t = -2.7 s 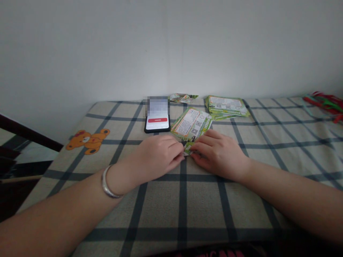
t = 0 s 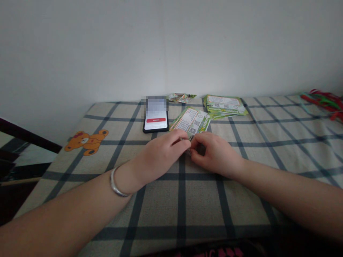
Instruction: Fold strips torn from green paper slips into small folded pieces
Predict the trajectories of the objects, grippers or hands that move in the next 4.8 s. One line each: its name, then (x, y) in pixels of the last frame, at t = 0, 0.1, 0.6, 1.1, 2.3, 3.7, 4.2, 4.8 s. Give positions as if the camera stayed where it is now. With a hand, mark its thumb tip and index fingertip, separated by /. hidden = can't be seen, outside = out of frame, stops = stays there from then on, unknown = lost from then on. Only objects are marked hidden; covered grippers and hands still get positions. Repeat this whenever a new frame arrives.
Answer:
left hand: (186, 145)/(187, 147) (188, 145)/(188, 145) (186, 144)/(188, 146) (185, 148)/(184, 151) (183, 147)/(186, 150) (185, 149)/(188, 138) (184, 148)/(189, 137) (184, 147)/(190, 135)
right hand: (193, 152)/(193, 152) (193, 152)/(194, 152) (192, 153)/(194, 154) (193, 152)/(193, 152) (194, 150)/(192, 152) (191, 147)/(196, 148) (193, 147)/(195, 147) (191, 143)/(189, 140)

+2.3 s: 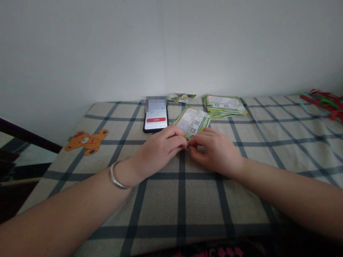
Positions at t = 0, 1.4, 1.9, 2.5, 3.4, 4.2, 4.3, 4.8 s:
small folded green and white paper piece: (188, 145) (189, 139) (191, 139) (191, 136) (189, 137) (188, 134) (188, 135) (187, 139)
left hand: (183, 145)/(186, 148) (185, 147)/(188, 136) (184, 147)/(189, 135) (184, 146)/(190, 133) (184, 144)/(188, 135) (185, 142)/(189, 129) (184, 142)/(188, 131) (184, 142)/(187, 133)
right hand: (193, 148)/(192, 150) (191, 146)/(196, 147) (193, 145)/(195, 145) (191, 141)/(189, 138) (191, 142)/(192, 142) stops

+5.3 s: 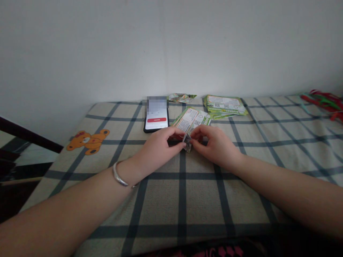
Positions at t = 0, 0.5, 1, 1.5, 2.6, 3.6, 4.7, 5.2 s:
left hand: (184, 144)/(187, 137) (182, 148)/(186, 142) (180, 149)/(186, 145) (179, 149)/(186, 146) (182, 148)/(183, 141) (184, 146)/(186, 144) (184, 145)/(183, 144) (185, 144)/(181, 145)
right hand: (192, 142)/(192, 140) (192, 144)/(190, 143) (193, 144)/(187, 145) (193, 147)/(188, 147) (187, 153)/(189, 144) (189, 149)/(189, 144) (189, 142)/(187, 138) (192, 141)/(191, 142)

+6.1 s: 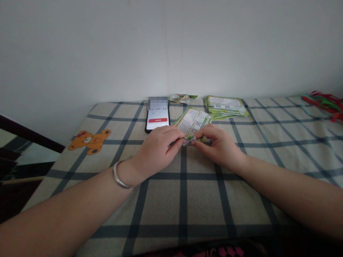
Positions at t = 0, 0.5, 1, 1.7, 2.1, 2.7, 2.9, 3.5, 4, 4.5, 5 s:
left hand: (184, 140)/(184, 143) (184, 139)/(183, 145) (185, 142)/(181, 145) (187, 143)/(180, 147) (188, 145)/(182, 147) (183, 145)/(184, 147) (183, 145)/(185, 147) (178, 143)/(181, 144) (178, 143)/(180, 144) (174, 141)/(181, 136) (179, 140)/(185, 146)
right hand: (193, 142)/(191, 143) (190, 144)/(193, 146) (192, 143)/(192, 142) (191, 142)/(193, 144) (192, 143)/(192, 144) (192, 146)/(191, 148) (192, 146)/(190, 147) (196, 145)/(192, 145) (196, 142)/(198, 143) (201, 136)/(198, 135) (202, 138)/(192, 142)

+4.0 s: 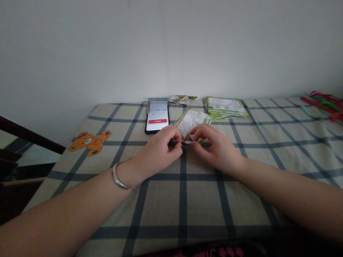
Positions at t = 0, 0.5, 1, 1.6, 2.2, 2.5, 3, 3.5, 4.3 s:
small folded green and white paper piece: (188, 141) (187, 141) (190, 144) (191, 146) (192, 148) (193, 148) (193, 149) (193, 147) (189, 147)
left hand: (177, 145)/(179, 145) (173, 142)/(180, 138) (178, 142)/(184, 147) (184, 148)/(190, 151) (186, 149)/(189, 153) (186, 150)/(188, 152) (186, 151)/(186, 152) (185, 149)/(186, 151) (183, 148)/(177, 146)
right hand: (194, 144)/(197, 144) (199, 138)/(197, 137) (201, 140)/(191, 143) (193, 148)/(192, 147) (191, 149)/(191, 150) (190, 149)/(189, 151) (199, 147)/(201, 147) (199, 148)/(203, 148) (196, 146)/(201, 147)

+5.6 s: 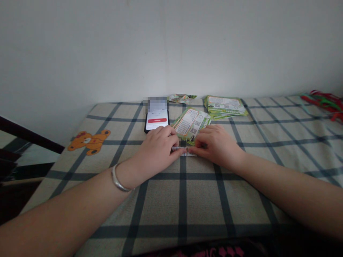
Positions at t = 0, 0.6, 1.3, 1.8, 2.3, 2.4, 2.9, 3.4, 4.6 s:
left hand: (185, 151)/(175, 149) (182, 149)/(175, 145) (184, 153)/(183, 156) (176, 154)/(175, 157) (169, 155)/(171, 157) (169, 154)/(170, 157) (171, 151)/(170, 154) (182, 155)/(178, 148) (185, 154)/(180, 154)
right hand: (189, 150)/(199, 150) (190, 150)/(192, 150) (196, 158)/(195, 159) (200, 157)/(196, 160) unknown

